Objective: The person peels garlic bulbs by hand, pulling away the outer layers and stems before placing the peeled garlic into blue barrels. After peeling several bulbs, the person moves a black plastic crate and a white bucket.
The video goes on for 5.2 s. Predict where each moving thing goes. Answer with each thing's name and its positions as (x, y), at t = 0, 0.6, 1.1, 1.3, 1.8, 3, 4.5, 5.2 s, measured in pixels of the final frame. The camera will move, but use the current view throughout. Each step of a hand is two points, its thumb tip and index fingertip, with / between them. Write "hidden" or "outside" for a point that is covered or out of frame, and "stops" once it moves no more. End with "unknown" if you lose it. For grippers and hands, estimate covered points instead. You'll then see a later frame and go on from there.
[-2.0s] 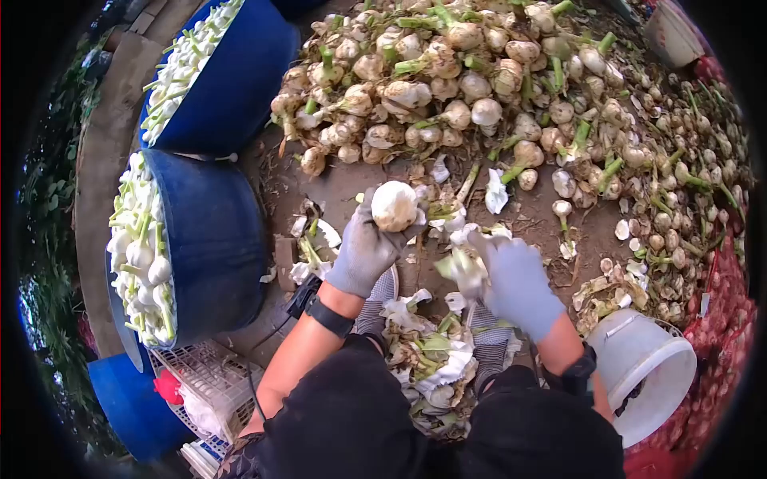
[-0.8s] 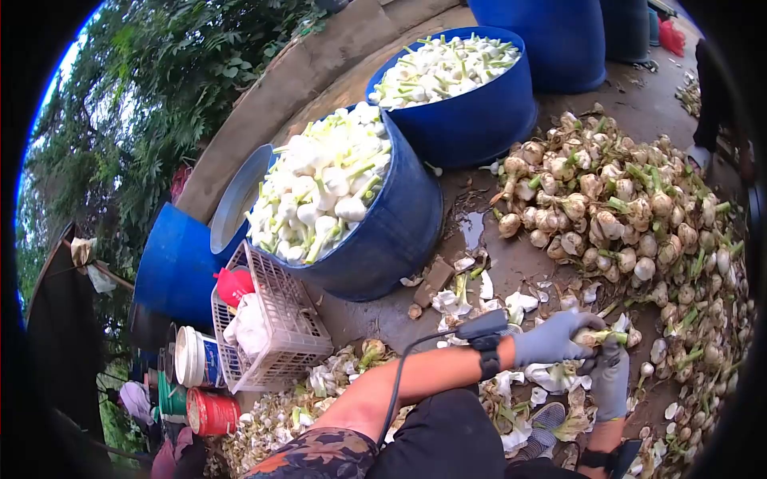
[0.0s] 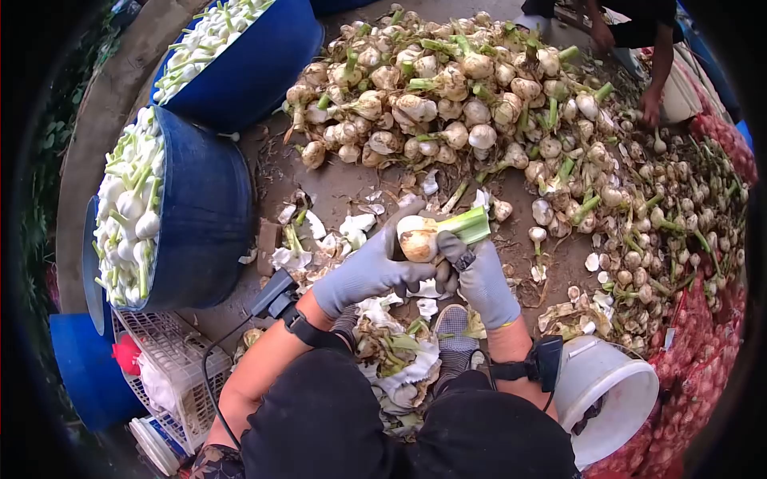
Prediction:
garlic bulb with green stem: (418, 238) (411, 258) (370, 215) (380, 211) hidden hidden hidden hidden
small garlic bulb: (502, 211) (502, 211) (502, 211) (502, 211) (502, 211) (495, 253) (204, 8) hidden
small garlic bulb with thin stem: (537, 235) (537, 235) (537, 235) (537, 235) (537, 235) (537, 235) (537, 235) (463, 257)
left hand: (425, 240)/(427, 211) (415, 226)/(426, 238) (352, 198)/(383, 197) (353, 190)/(384, 186) (354, 175)/(374, 163) (486, 228)/(502, 236) (321, 46)/(332, 29) (489, 281)/(490, 244)
right hand: (446, 242)/(430, 237) (458, 252)/(458, 245) (408, 290)/(430, 248) (382, 265)/(380, 265) (505, 213)/(509, 206) (499, 270)/(497, 267) (525, 259)/(532, 259) (501, 262)/(488, 249)

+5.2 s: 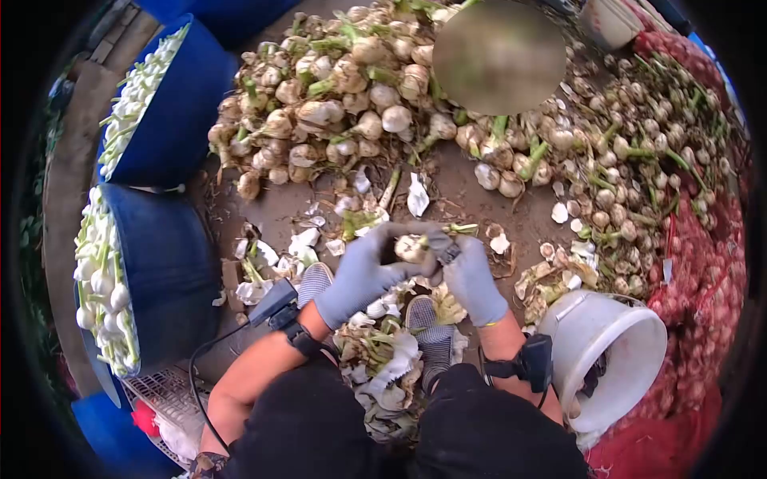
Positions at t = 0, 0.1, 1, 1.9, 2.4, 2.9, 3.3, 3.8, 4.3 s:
small garlic bulb with thin stem: (411, 248) (407, 244) (392, 238) (373, 235) (387, 219) (365, 208) (104, 91) hidden hidden
left hand: (425, 271)/(418, 231) (412, 264)/(403, 227) (389, 248)/(407, 230) (351, 212)/(383, 206) (368, 204)/(386, 194) (342, 179)/(361, 183) (113, 127)/(139, 92) (390, 169)/(382, 149) (398, 196)/(419, 164)
right hand: (439, 246)/(422, 236) (432, 246)/(414, 236) (422, 240)/(430, 223) (423, 282)/(425, 277) (401, 210)/(402, 211) (386, 206)/(376, 192) (470, 165)/(466, 136) (451, 172)/(446, 153) (419, 204)/(422, 190)

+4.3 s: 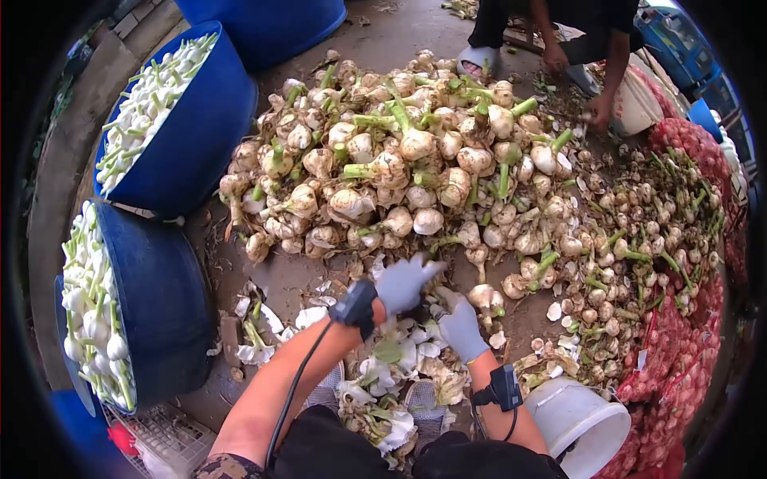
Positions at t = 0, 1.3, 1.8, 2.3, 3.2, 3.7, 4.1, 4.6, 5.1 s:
large garlic bulb with green stem: hidden (385, 304) (381, 302) (368, 311) (342, 278) (368, 286) (340, 305) (144, 293) hidden
garlic bulb with pale stem: hidden hidden (465, 319) (465, 319) (465, 319) (465, 319) (465, 319) (465, 319) (436, 321)
left hand: (415, 294)/(440, 266) (375, 300)/(388, 276) (364, 272)/(372, 264) (351, 282)/(379, 289) (316, 261)/(343, 257) (369, 298)/(347, 285) (319, 280)/(360, 280) (121, 296)/(125, 289) (348, 329)/(354, 297)
right hand: (434, 305)/(438, 290) (420, 312)/(423, 299) (406, 321)/(396, 308) (451, 295)/(458, 285) (400, 394)/(365, 389) (395, 301)/(394, 280) (393, 306)/(400, 273) (339, 369)/(331, 362) (473, 332)/(470, 313)

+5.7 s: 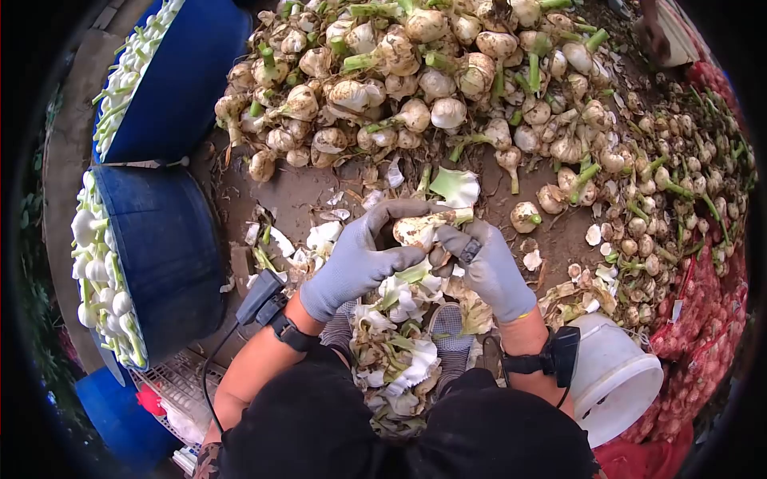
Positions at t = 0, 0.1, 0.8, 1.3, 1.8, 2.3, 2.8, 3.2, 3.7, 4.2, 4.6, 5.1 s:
garlic bulb with pale stem: (415, 232) (416, 235) (399, 218) (386, 248) (115, 69) hidden hidden hidden hidden hidden hidden hidden
garlic bulb with green stem: (525, 217) (525, 217) (525, 217) (525, 217) (525, 217) (416, 226) (408, 221) (403, 221) (401, 215) (399, 245) (365, 202) (390, 230)
left hand: (419, 252)/(423, 211) (422, 251)/(427, 207) (401, 228)/(393, 195) (366, 213)/(395, 218) (127, 130)/(157, 80) (426, 254)/(423, 195) (422, 244)/(411, 185) (422, 247)/(404, 184) (405, 227)/(408, 220) (382, 205)/(399, 206) (327, 179)/(361, 179) (384, 229)/(378, 183)
right hand: (447, 236)/(437, 238) (445, 232)/(435, 236) (421, 230)/(416, 219) (444, 246)/(453, 239) (453, 284)/(447, 246) (464, 213)/(455, 182) (438, 205)/(421, 206) (427, 216)/(419, 221) (426, 226)/(424, 214) (457, 225)/(472, 219) (418, 346)/(404, 324) (417, 226)/(414, 218)

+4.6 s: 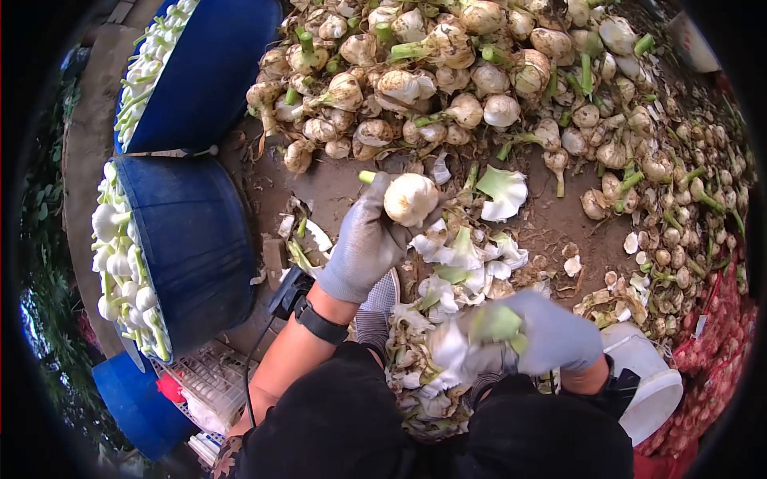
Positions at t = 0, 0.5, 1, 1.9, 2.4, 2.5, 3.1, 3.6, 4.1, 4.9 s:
garlic bulb with green stem: (410, 199) (438, 229) (437, 236) (443, 230) (438, 234) (426, 231) (448, 224) (443, 245) (163, 84) hidden
garlic bulb with long stem: (555, 159) (555, 159) (555, 159) (555, 159) (555, 159) (555, 159) (555, 159) (555, 159) (555, 159) (471, 229)
left hand: (377, 176)/(413, 177) (441, 234)/(434, 183) (457, 256)/(460, 181) (455, 254)/(447, 200) (421, 214)/(439, 189) (405, 208)/(431, 182) (433, 222)/(446, 186) (460, 236)/(483, 201) (148, 145)/(187, 80) (490, 258)/(491, 203)
right hand: (473, 361)/(458, 336) (474, 232)/(469, 222) (472, 246)/(464, 224) (478, 244)/(473, 217) (506, 223)/(503, 218) (544, 208)/(541, 206) (527, 210)/(523, 199) (479, 236)/(482, 232) (510, 243)/(512, 241) (496, 228)/(483, 227)

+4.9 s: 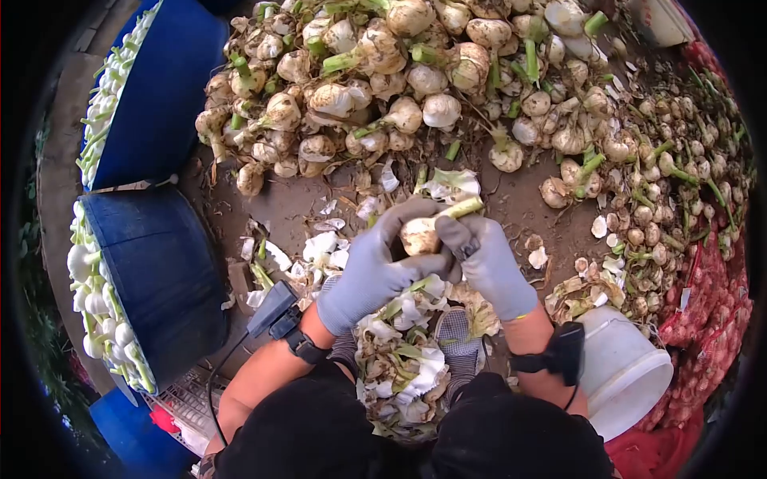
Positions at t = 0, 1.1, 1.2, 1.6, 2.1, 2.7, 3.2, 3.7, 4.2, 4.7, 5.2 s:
garlic bulb with long stem: (419, 236) (389, 241) (393, 247) (397, 248) (387, 236) (292, 175) hidden hidden hidden hidden hidden
round garlic bulb with leafy stem: (506, 156) (506, 156) (506, 156) (506, 156) (506, 156) (506, 156) (433, 230) (414, 240) (386, 231) (382, 247) (386, 248)
left hand: (436, 266)/(432, 209) (399, 248)/(402, 217) (388, 247)/(401, 222) (401, 254)/(409, 220) (349, 220)/(369, 210) (264, 196)/(275, 166) (438, 244)/(438, 185) (429, 267)/(421, 214) (369, 232)/(391, 190) (364, 198)/(376, 189) (367, 218)/(404, 224)
right hand: (440, 233)/(429, 233) (422, 265)/(420, 246) (446, 231)/(452, 211) (428, 241)/(421, 234) (473, 242)/(470, 225) (453, 248)/(429, 218) (455, 214)/(446, 194) (442, 229)/(431, 237) (434, 235)/(443, 231) (409, 290)/(395, 280) (467, 239)/(473, 218)

